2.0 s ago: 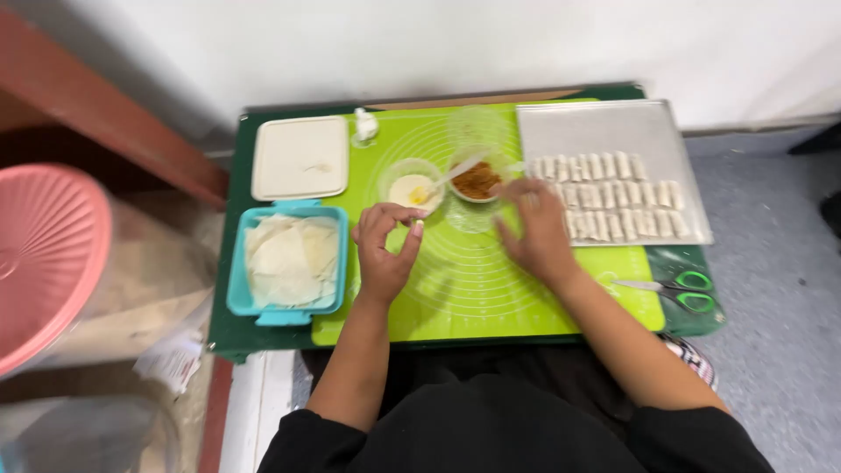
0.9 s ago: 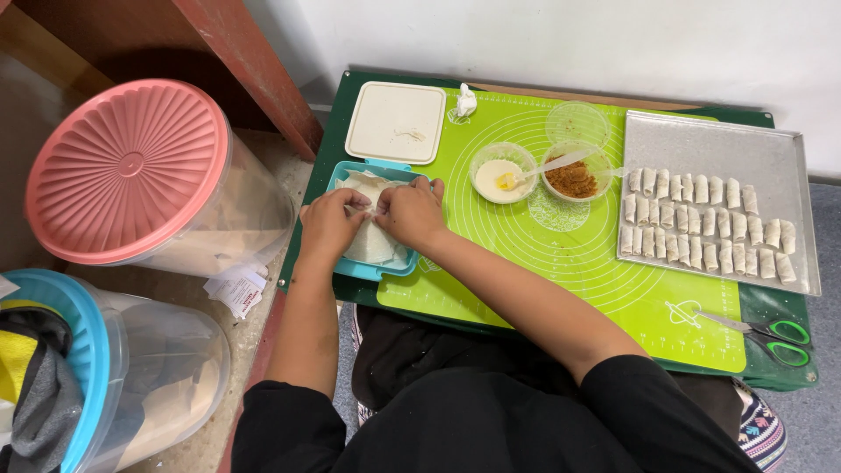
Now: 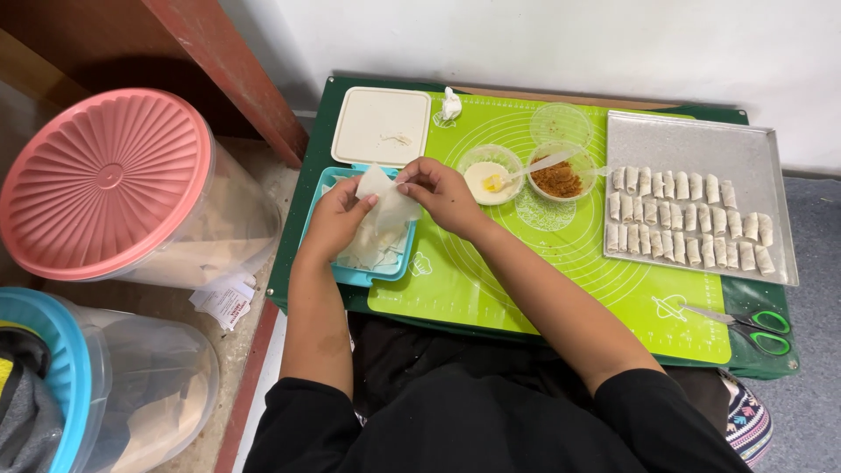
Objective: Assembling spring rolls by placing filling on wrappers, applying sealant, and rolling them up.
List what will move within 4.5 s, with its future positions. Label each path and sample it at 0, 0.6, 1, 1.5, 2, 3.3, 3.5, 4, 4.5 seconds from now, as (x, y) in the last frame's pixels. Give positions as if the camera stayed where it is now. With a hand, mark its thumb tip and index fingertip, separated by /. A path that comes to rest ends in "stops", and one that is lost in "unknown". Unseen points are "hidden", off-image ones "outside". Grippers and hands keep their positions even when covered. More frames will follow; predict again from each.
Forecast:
triangular spring roll wrapper: (388, 200) (445, 201) (522, 231) (540, 254) stops
small clear plastic spoon: (593, 173) (593, 173) (593, 173) (593, 173) (596, 171) (583, 172) (583, 171) (586, 177) (584, 191)
left hand: (376, 199)/(372, 176) (363, 190)/(339, 162) (502, 242)/(497, 239) (506, 231)/(489, 218) (541, 214)/(533, 185) (541, 206)/(543, 190) (543, 208)/(545, 192) (515, 248)/(496, 251) (508, 259)/(498, 268)
right hand: (402, 187)/(398, 180) (452, 169)/(458, 162) (524, 210)/(536, 194) (602, 193)/(620, 178) (601, 170)/(610, 163) (593, 173)/(597, 169) (597, 171)/(603, 170) (607, 176)/(614, 176) (605, 192)/(612, 194)

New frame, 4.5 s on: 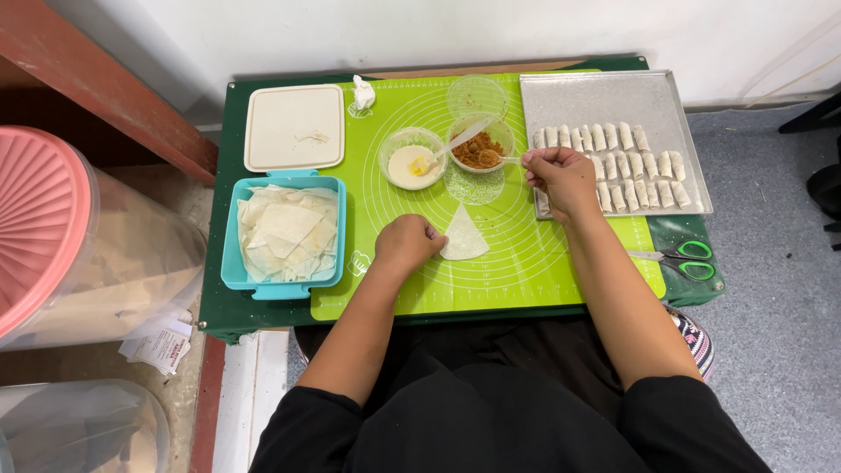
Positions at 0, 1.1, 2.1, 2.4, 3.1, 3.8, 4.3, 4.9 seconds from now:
small clear plastic spoon: (506, 159) (480, 227) (478, 221) (472, 229) (470, 232) (476, 225) (475, 235) (472, 243)
left hand: (442, 240)/(435, 251) (436, 230)/(432, 234) (435, 226)/(429, 232) (436, 237)/(428, 237) stops
right hand: (524, 157)/(531, 157) (493, 224)/(500, 219) (495, 224)/(504, 220) (490, 228)/(489, 233) (489, 232)/(484, 241) (497, 225)/(493, 230) (491, 244)/(494, 247) (488, 251)/(498, 248)

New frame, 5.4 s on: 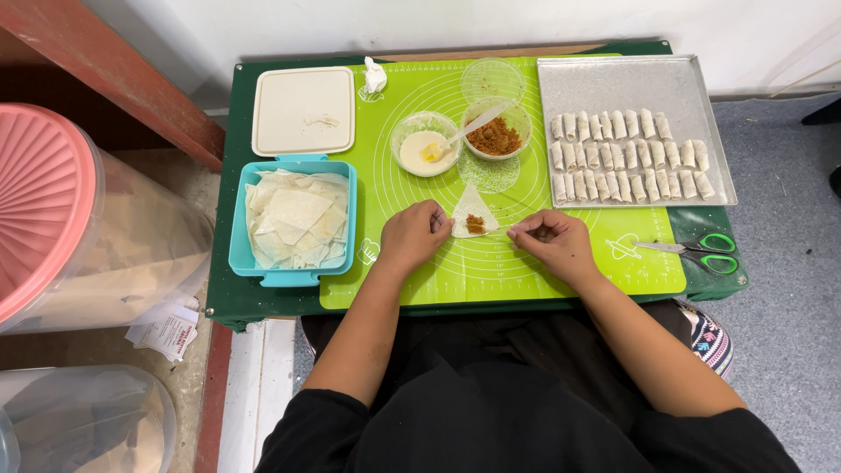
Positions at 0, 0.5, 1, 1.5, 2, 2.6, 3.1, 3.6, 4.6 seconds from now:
small clear plastic spoon: (493, 231) (522, 160) (512, 133) (520, 133) (497, 215) (511, 184) (530, 120) stops
pastry brush with yellow bristles: (461, 133) (461, 133) (461, 133) (461, 133) (461, 133) (461, 133) (461, 133) (454, 126) (489, 127)
left hand: (449, 225)/(438, 229) (449, 224)/(437, 229) (449, 223)/(436, 229) (449, 224)/(437, 229) (449, 223)/(437, 229) (449, 218)/(438, 223) (407, 169)/(394, 160) (403, 156)/(392, 143) (394, 155)/(387, 141)
right hand: (511, 238)/(519, 232) (538, 169)/(545, 168) (524, 128)/(529, 124) (540, 126)/(549, 124) (513, 222)/(519, 215) (533, 192)/(541, 188) (528, 113)/(541, 96) (465, 109)/(461, 108) (542, 104)/(522, 109)

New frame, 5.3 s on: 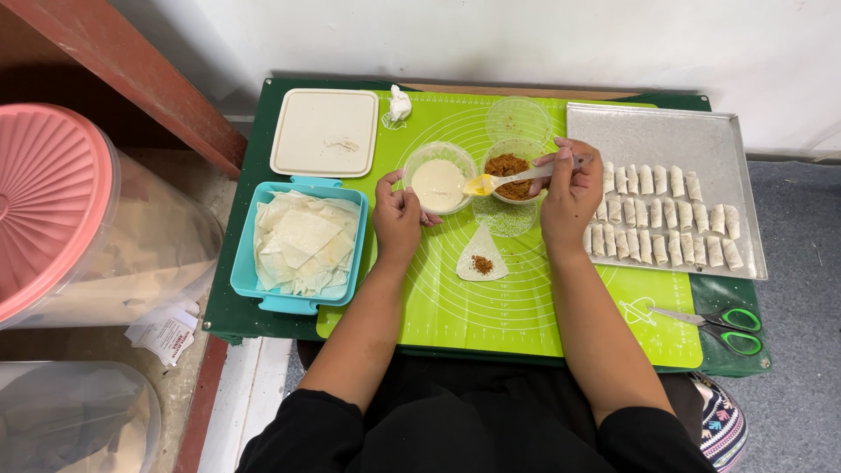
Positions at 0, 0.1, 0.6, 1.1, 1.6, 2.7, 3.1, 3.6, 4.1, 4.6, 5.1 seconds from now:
pastry brush with yellow bristles: (518, 176) (519, 175) (526, 168) (535, 159) (522, 154) (541, 223) (538, 222) (540, 221) (536, 223) (531, 229) (530, 229)
left hand: (405, 193)/(400, 176) (405, 193)/(400, 176) (405, 192)/(399, 177) (416, 192)/(407, 179) (432, 196)/(402, 174) (472, 246)/(416, 169) (471, 244)/(417, 175) stops
right hand: (569, 150)/(562, 146) (572, 149)/(565, 144) (576, 164)/(569, 152) (598, 150)/(591, 143) (582, 149)/(576, 143) (599, 211)/(592, 208) (596, 214)/(590, 212) (596, 220)/(590, 217) (585, 220)/(580, 220) (579, 223)/(575, 222) (578, 225)/(571, 225)

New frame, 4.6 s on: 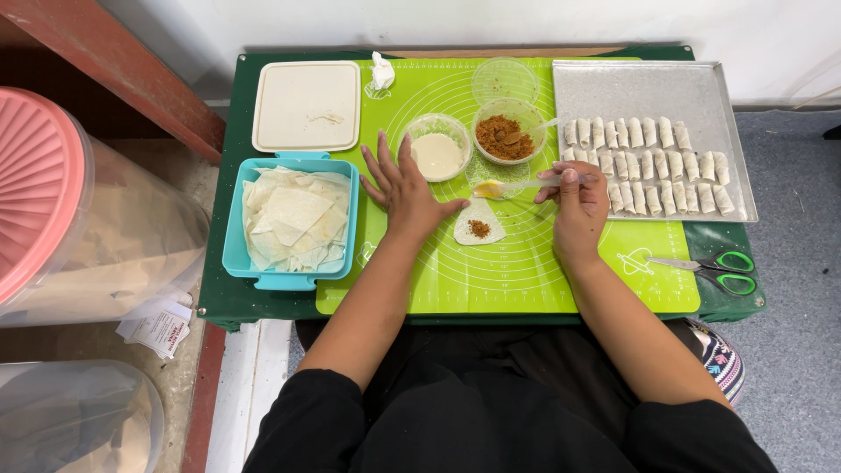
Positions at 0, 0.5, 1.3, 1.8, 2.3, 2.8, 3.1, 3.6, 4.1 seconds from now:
pastry brush with yellow bristles: (526, 185) (525, 185) (526, 162) (479, 160) stops
left hand: (467, 206)/(407, 138) (465, 207)/(408, 140) (465, 208)/(407, 140) (483, 205)/(399, 131) (427, 152)/(410, 128) (451, 243)/(439, 240) (457, 242)/(444, 240) (458, 240)/(446, 235) (462, 242)/(449, 235)
right hand: (574, 172)/(570, 172) (573, 174)/(566, 175) (595, 159)/(582, 156) (546, 174)/(552, 148) (554, 201)/(555, 189) (508, 240)/(516, 239) (501, 242)/(510, 241) (495, 239)/(502, 238) (483, 243)/(488, 237)

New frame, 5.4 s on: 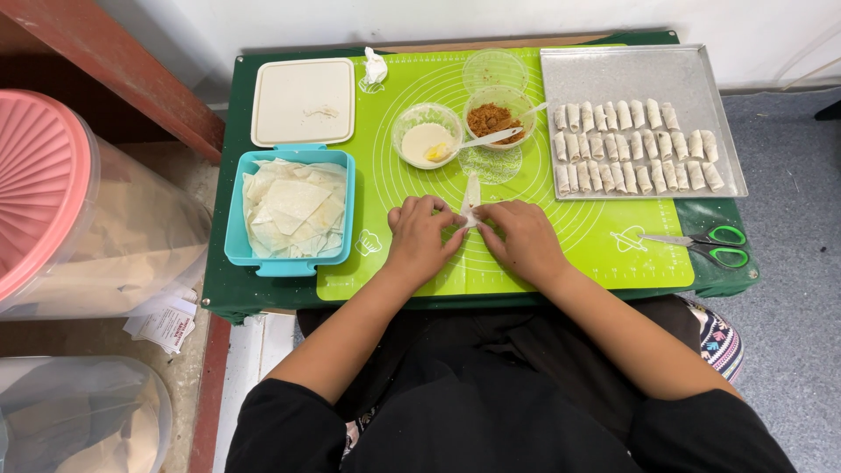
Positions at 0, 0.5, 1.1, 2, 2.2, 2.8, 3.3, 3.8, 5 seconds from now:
left hand: (463, 232)/(459, 225) (457, 242)/(464, 216) (468, 254)/(468, 220) (465, 257)/(465, 218) (466, 257)/(466, 218) (457, 240)/(461, 222) (449, 225)/(458, 217) (458, 230)/(458, 220) (457, 222)/(455, 219)
right hand: (481, 226)/(478, 218) (482, 228)/(477, 224) (486, 228)/(479, 223) (503, 205)/(478, 199) (500, 224)/(480, 218) (496, 228)/(483, 222) (485, 228)/(477, 221) (477, 232)/(477, 224) (479, 220)/(478, 216)

